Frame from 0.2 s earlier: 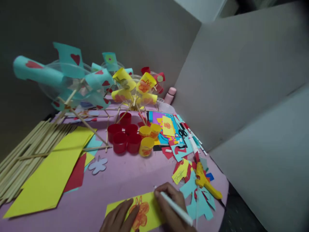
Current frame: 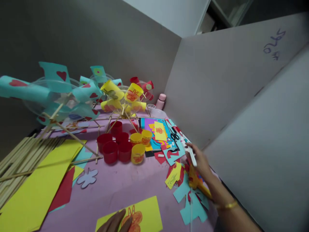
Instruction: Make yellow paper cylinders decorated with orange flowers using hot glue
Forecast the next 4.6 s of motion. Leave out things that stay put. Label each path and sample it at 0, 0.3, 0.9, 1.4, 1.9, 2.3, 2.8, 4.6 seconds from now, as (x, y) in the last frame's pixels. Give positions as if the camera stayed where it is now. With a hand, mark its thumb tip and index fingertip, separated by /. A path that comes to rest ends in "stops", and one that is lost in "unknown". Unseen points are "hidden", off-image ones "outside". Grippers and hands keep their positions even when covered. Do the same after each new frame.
yellow paper with orange drawing: hidden hidden (135, 228) outside (125, 230) (127, 231) outside outside
yellow hot glue gun: (197, 182) (197, 182) (197, 182) (197, 182) (197, 182) (197, 182) (197, 182) (228, 172)
white marker pen: (192, 156) (186, 141) hidden hidden hidden hidden hidden hidden
right hand: (187, 152)/(185, 146) (183, 140)/(183, 136) (166, 173)/(162, 168) (152, 221)/(153, 218) outside outside outside (221, 177)/(215, 170)

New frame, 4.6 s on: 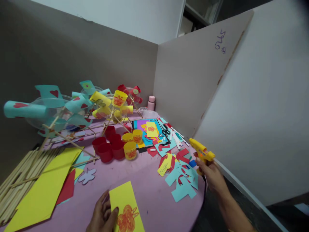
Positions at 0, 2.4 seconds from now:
yellow paper with orange drawing: (127, 216) (128, 207)
yellow hot glue gun: (202, 151) (138, 214)
left hand: (119, 203)/(110, 191) outside/(132, 221)
right hand: (197, 157)/(195, 153) (123, 227)/(133, 227)

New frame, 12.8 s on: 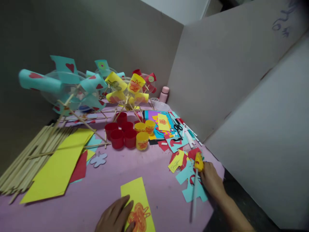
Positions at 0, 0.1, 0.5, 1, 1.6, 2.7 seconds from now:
yellow paper with orange drawing: hidden (139, 215) (139, 220) (134, 220) (130, 180) (119, 173)
yellow hot glue gun: (199, 162) (199, 164) (200, 172) stops
right hand: (201, 170)/(200, 169) (202, 171)/(200, 167) (165, 201)/(161, 190) (140, 202)/(144, 207) (143, 172)/(146, 180) (138, 188)/(121, 215)

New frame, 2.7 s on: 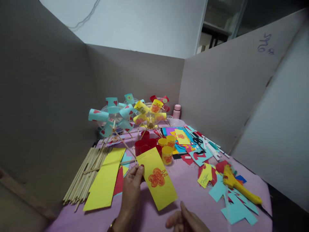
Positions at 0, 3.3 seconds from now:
yellow paper with orange drawing: (157, 179) (172, 176)
left hand: (146, 166)/(146, 167) (164, 181)/(166, 193)
right hand: (176, 195)/(164, 223) (179, 166)/(181, 165)

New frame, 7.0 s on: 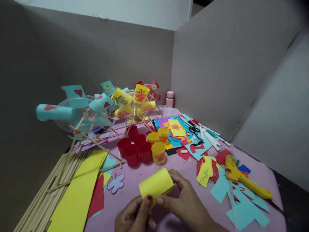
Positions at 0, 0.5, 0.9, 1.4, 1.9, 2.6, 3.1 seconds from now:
yellow paper with orange drawing: (156, 185) (156, 185) (159, 186) (155, 187) (151, 187) (156, 183) (157, 180)
right hand: (155, 200)/(158, 185) (162, 184)/(163, 191) (159, 193)/(159, 189) (163, 184)/(166, 194) (162, 184)/(165, 194) (172, 167)/(165, 175) (168, 173)/(168, 183)

